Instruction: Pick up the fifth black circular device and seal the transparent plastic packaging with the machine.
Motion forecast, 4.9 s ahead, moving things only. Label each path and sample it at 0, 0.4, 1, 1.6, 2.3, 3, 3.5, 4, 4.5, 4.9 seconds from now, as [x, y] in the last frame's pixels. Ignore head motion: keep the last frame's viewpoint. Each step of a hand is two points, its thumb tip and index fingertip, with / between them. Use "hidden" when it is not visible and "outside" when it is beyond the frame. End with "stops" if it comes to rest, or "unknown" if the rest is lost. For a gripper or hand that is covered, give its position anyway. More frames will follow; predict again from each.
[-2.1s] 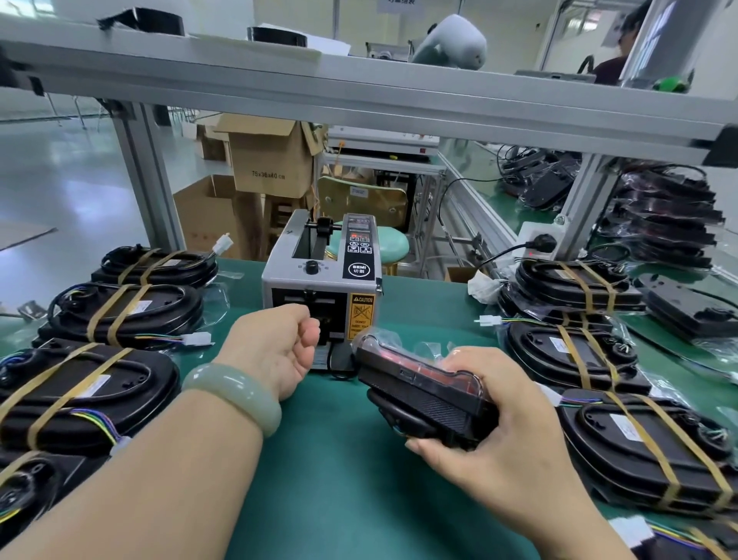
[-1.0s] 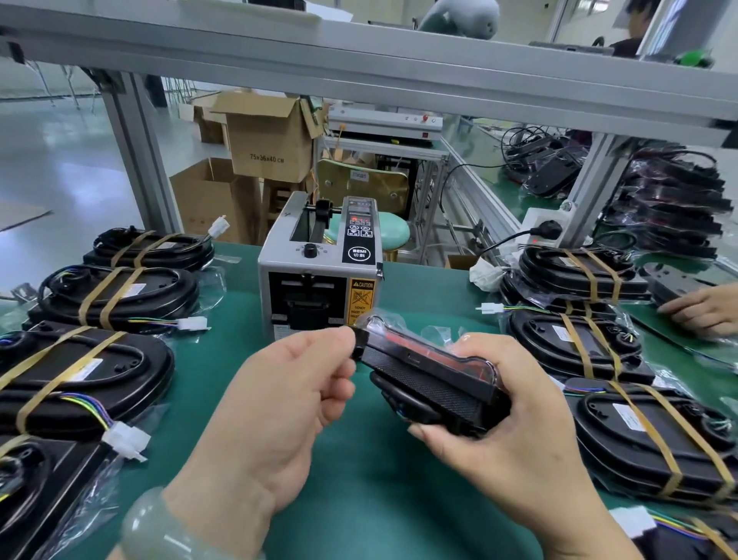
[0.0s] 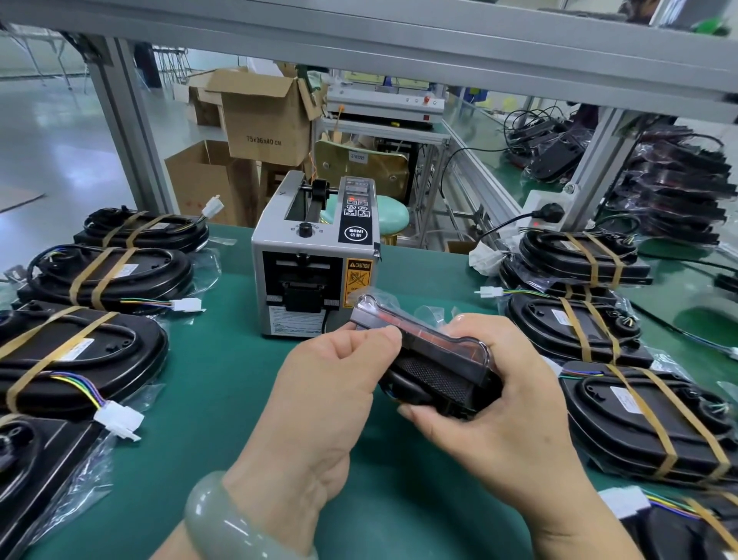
black oval device with red lens in clear plastic: [431, 361] [433, 361] [425, 361] [428, 355] [416, 363] [409, 364] [410, 363] [409, 363] [408, 362] [402, 365]
left hand: [395, 327]/[412, 350] [401, 328]/[415, 355] [425, 325]/[409, 318] [319, 297]/[325, 323] [299, 272]/[301, 278] [292, 277]/[295, 282] [296, 287]/[294, 299] [300, 272]/[298, 276] [295, 276]/[296, 279] [334, 304]/[350, 319]
right hand: [405, 400]/[440, 332] [402, 401]/[439, 333] [399, 406]/[433, 326] [452, 403]/[449, 340] [440, 414]/[435, 361] [432, 415]/[428, 365] stops

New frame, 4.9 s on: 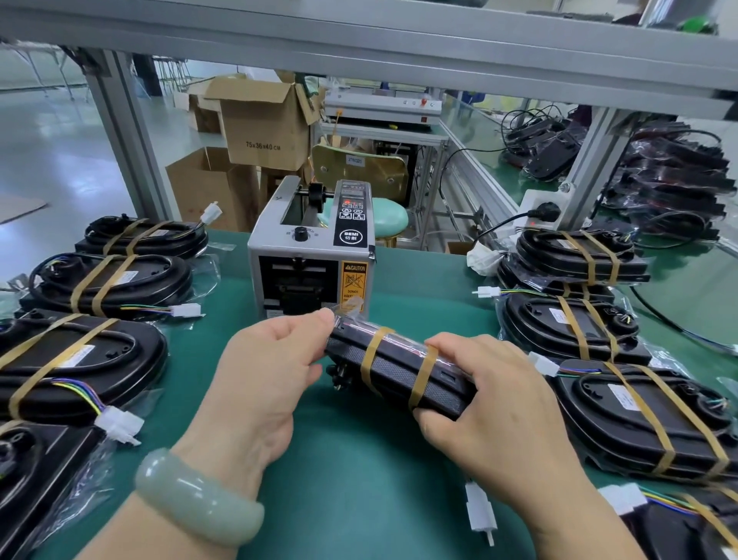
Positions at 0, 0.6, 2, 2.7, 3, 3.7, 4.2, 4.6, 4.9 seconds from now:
black oval device with red lens in clear plastic: [398, 366] [397, 368] [401, 364] [409, 362] [426, 354] [418, 359] [423, 360] stops
left hand: [329, 307]/[345, 321] [333, 315]/[350, 329] [325, 293]/[342, 300] [309, 282]/[340, 296] [300, 289]/[303, 294] [292, 282]/[285, 286] [348, 297]/[348, 322] [394, 329]/[419, 343] [399, 329]/[423, 343]
right hand: [425, 416]/[420, 364] [424, 416]/[418, 365] [423, 415]/[423, 367] [441, 423]/[443, 348] [444, 405]/[446, 336] [440, 413]/[438, 344] stops

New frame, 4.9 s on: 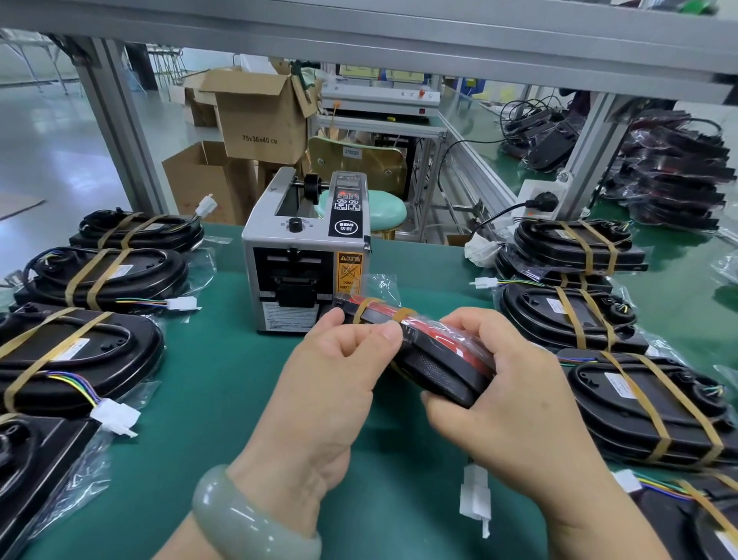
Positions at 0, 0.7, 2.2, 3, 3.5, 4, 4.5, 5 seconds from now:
black oval device with red lens in clear plastic: [422, 350] [420, 351] [419, 347] [435, 346] [414, 347] [439, 371] [440, 358] [429, 362]
left hand: [393, 319]/[417, 332] [393, 318]/[412, 338] [428, 326]/[365, 296] [418, 347]/[446, 275] [395, 376]/[374, 284] [295, 283]/[296, 291] [291, 276]/[292, 279] [289, 269]/[291, 275]
right hand: [429, 403]/[434, 333] [428, 401]/[432, 334] [437, 399]/[437, 332] [434, 392]/[458, 307] [442, 364]/[455, 312] [540, 315]/[489, 310] [523, 331]/[479, 323] [505, 338]/[465, 329]

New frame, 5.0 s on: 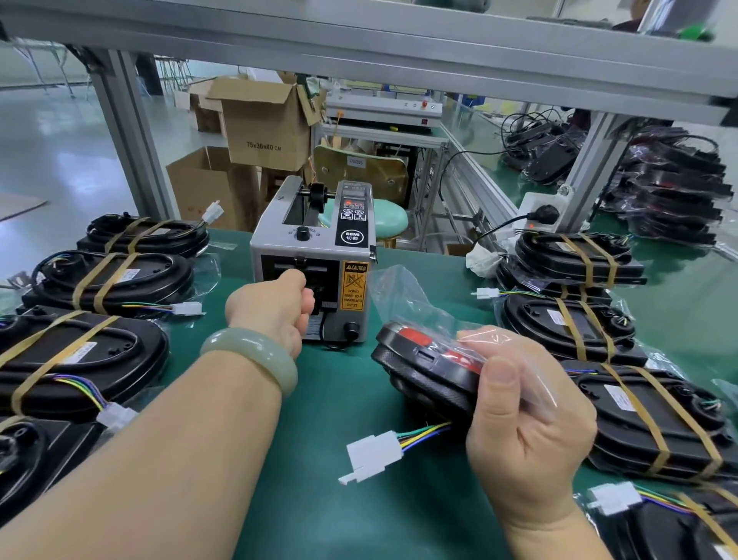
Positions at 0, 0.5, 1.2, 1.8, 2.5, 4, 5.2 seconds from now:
black oval device with red lens in clear plastic: [434, 372] [431, 367] [427, 374] [425, 374] [421, 375] stops
left hand: [294, 276]/[297, 283] [377, 347]/[357, 335] [399, 338]/[419, 365] [400, 331]/[423, 353] [408, 332]/[402, 351] [392, 335]/[409, 357] [405, 334]/[402, 351]
right hand: [510, 349]/[469, 340] [505, 347]/[464, 339] [483, 352]/[451, 342] [484, 352]/[451, 340] [479, 353]/[447, 339] [472, 352]/[444, 341] [470, 353]/[452, 338]

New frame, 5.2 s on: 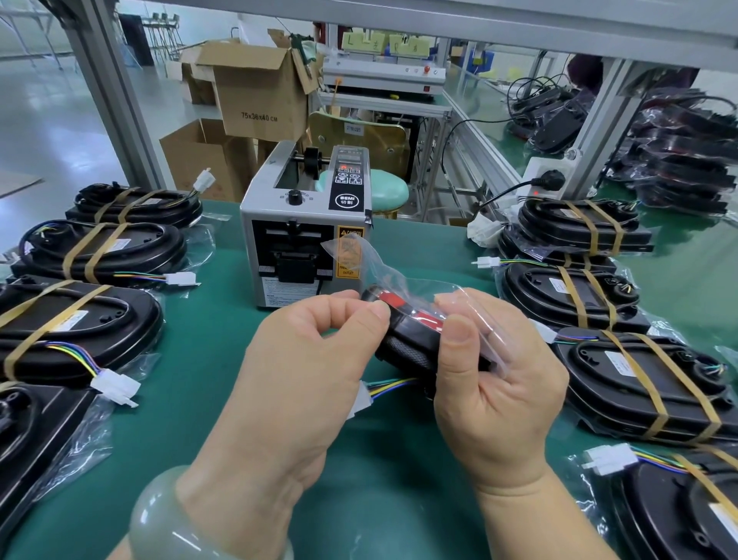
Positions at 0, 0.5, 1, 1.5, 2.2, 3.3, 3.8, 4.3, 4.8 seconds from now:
black oval device with red lens in clear plastic: [413, 339] [412, 336] [414, 337] [412, 342] [412, 340] [409, 343] [414, 338] [430, 334] [430, 340]
left hand: [399, 294]/[395, 312] [369, 291]/[367, 308] [372, 299]/[384, 293] [396, 292]/[386, 309] [388, 287]/[368, 326] [394, 290]/[354, 323] [439, 299]/[399, 273] [397, 278]/[403, 268] [424, 295]/[405, 278]
right hand: [467, 312]/[448, 299] [469, 312]/[441, 305] [470, 312]/[438, 309] [466, 313]/[436, 301] [467, 310]/[447, 297] [461, 313]/[443, 297] [470, 310]/[446, 298] [512, 302]/[465, 300] [507, 299]/[456, 302]

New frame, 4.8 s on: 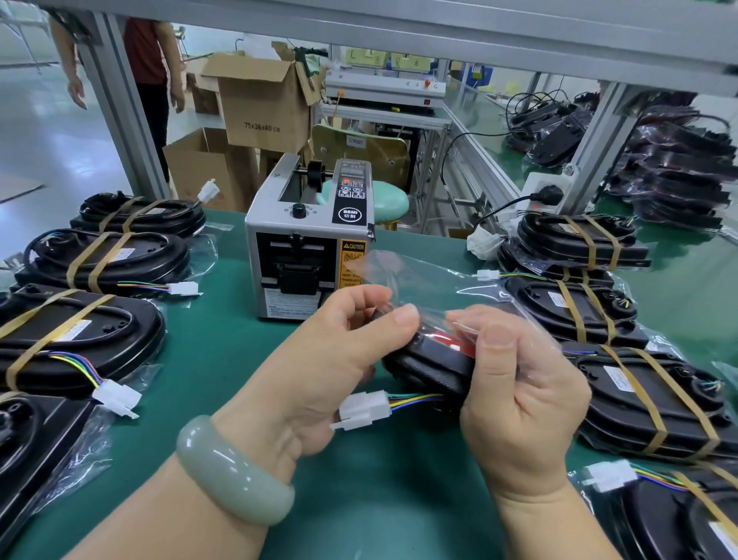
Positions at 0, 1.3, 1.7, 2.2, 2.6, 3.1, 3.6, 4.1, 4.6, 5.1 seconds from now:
black oval device with red lens in clear plastic: [431, 356] [371, 382] [384, 373] stops
left hand: [427, 311]/[407, 293] [380, 311]/[370, 323] [296, 267]/[296, 270] [296, 257]/[299, 263] [294, 255]/[296, 262] [294, 254]/[293, 261] [316, 301]/[310, 319] [347, 355]/[349, 378] [346, 353]/[350, 378] [348, 350]/[354, 373]
right hand: [507, 317]/[457, 318] [407, 456]/[366, 356] [393, 461]/[390, 357] [394, 443]/[393, 347] [396, 441]/[394, 347] [386, 428]/[392, 325] [394, 447]/[397, 351] [387, 426]/[396, 329] stops

